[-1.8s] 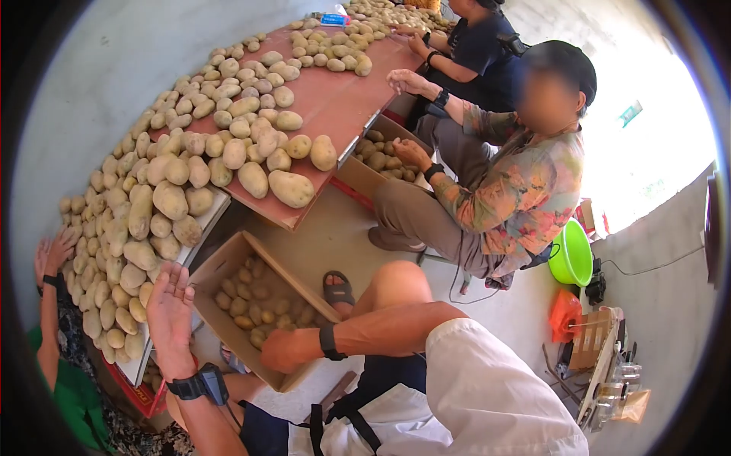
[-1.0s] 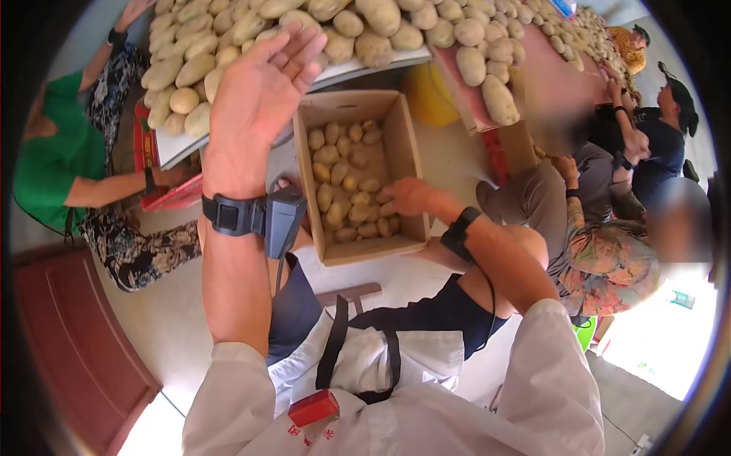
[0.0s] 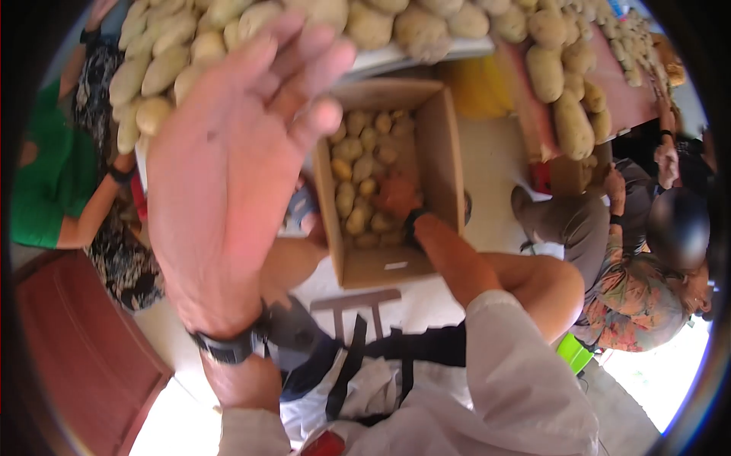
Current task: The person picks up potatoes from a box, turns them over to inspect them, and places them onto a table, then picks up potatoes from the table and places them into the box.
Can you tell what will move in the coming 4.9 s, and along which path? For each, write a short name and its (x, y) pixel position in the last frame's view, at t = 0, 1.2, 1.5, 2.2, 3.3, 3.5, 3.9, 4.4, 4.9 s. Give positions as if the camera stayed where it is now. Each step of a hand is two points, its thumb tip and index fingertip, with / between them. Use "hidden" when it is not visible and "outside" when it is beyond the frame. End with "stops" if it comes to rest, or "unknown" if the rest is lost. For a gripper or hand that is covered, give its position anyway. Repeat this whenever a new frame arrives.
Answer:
small oval yellow potato: hidden hidden hidden hidden (506, 171) (510, 190) (427, 105) (438, 121) (426, 118)
oblong tan potato: hidden hidden hidden (381, 210) (536, 232) (532, 239) (508, 195) (525, 204) (532, 185)
left hand: (233, 58)/(291, 18) (355, 45)/(366, 39) (361, 48)/(370, 42) (369, 51)/(396, 41) (505, 214)/(518, 130) (508, 225)/(536, 154) (461, 49)/(477, 74) (476, 68)/(482, 76) (446, 68)/(451, 85)
right hand: (373, 199)/(379, 179) (374, 201)/(375, 187) (372, 200)/(374, 186) (364, 200)/(365, 185) (541, 148)/(493, 184) (537, 161)/(489, 199) (537, 139)/(490, 162) (538, 153)/(513, 161) (548, 132)/(515, 149)

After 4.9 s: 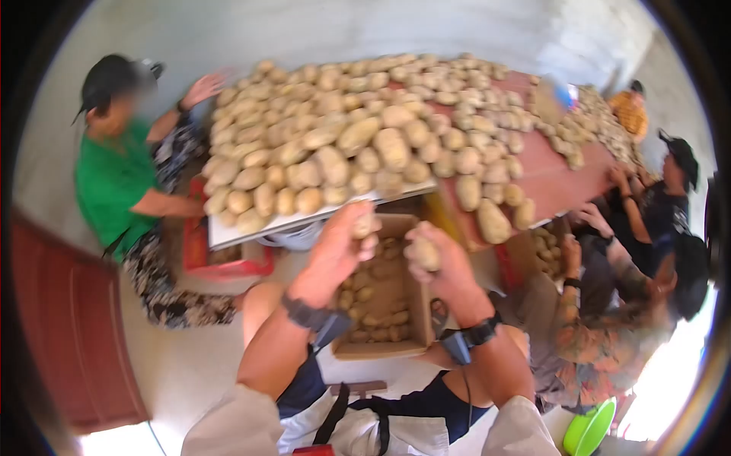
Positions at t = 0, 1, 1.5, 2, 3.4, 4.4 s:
small oval yellow potato: (364, 225) (349, 226) (337, 210) (365, 220) (354, 103) (354, 103)
oblong tan potato: (425, 253) (411, 249) (408, 253) (391, 256) (407, 190) (450, 145)
left hand: (364, 203)/(372, 210) (359, 203)/(369, 211) (341, 199)/(351, 201) (385, 218)/(368, 209) (343, 197)/(352, 199) (355, 204)/(358, 198)
right hand: (428, 224)/(414, 237) (417, 223)/(402, 236) (416, 224)/(401, 238) (384, 241)/(390, 232) (407, 164)/(400, 167) (455, 154)/(457, 137)

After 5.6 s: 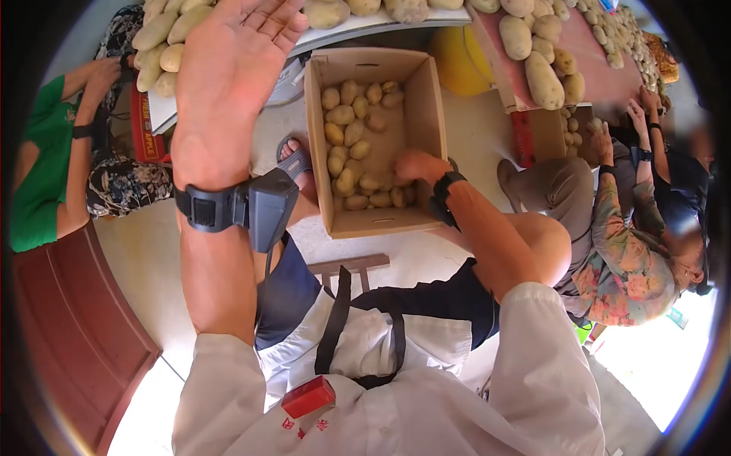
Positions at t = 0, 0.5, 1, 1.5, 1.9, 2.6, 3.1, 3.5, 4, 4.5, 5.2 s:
large pale potato: hidden hidden hidden hidden hidden hidden (419, 98) (399, 42) (365, 55) (380, 70) (382, 49)
smooth yellow potato: hidden hidden hidden hidden hidden (372, 165) (384, 151) (394, 126) (434, 99) (446, 76) (466, 69)
speckled tan potato: hidden hidden hidden hidden hidden hidden (444, 176) (447, 164) (464, 148) (470, 128) (478, 124)
left hand: outside outside outside/(320, 1) (337, 3)/outside (327, 9)/(340, 1) (323, 8)/(340, 2) (431, 105)/(428, 73) (420, 38)/(414, 32) (392, 50)/(371, 39) (406, 60)/(391, 53) (383, 15)/(393, 35)
right hand: (398, 175)/(393, 172) (375, 188)/(376, 179) (375, 195)/(380, 184) (379, 191)/(386, 184) (385, 191)/(387, 186) (373, 178)/(374, 169) (395, 148)/(379, 123) (410, 120)/(384, 124) (456, 93)/(429, 100) (468, 74)/(442, 78) (492, 65)/(455, 67)

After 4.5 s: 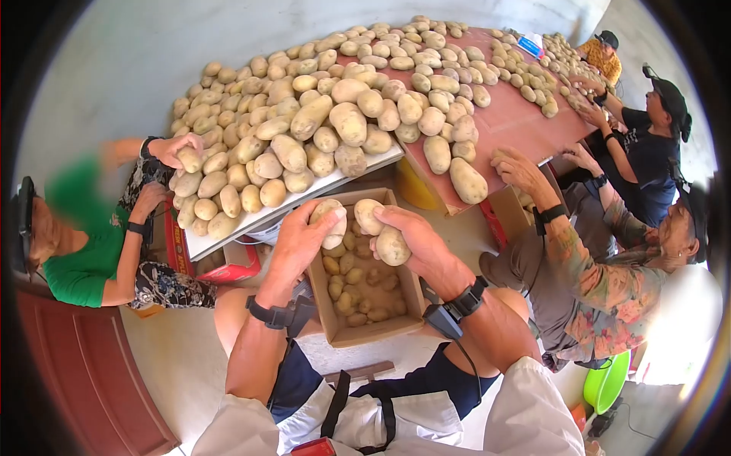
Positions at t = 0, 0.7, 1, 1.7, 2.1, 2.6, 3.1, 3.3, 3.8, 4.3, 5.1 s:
large pale potato: (329, 222) (325, 210) (306, 114) hidden hidden hidden hidden hidden hidden hidden hidden
smooth yellow potato: (369, 215) (377, 207) (381, 206) (375, 193) (350, 192) (329, 188) (324, 207) (321, 199) hidden hidden hidden
speckled tan potato: (393, 245) (396, 240) (398, 241) (389, 232) (398, 227) (375, 238) (361, 253) (355, 259) (365, 238) (385, 228) (461, 148)
left hand: (340, 214)/(336, 209) (320, 190)/(331, 198) (296, 115)/(306, 119) (368, 185)/(379, 186) (346, 180)/(354, 183) (332, 174)/(334, 184) (333, 200)/(331, 206) (326, 188)/(329, 194) (297, 149)/(304, 139) (332, 174)/(338, 168) (325, 167)/(333, 161)
right hand: (380, 210)/(369, 217) (391, 199)/(373, 208) (395, 198)/(376, 207) (388, 187)/(375, 185) (396, 191)/(386, 190) (371, 219)/(369, 222) (356, 240)/(355, 238) (351, 241)/(348, 246) (366, 220)/(360, 231) (377, 224)/(384, 217) (460, 148)/(467, 138)

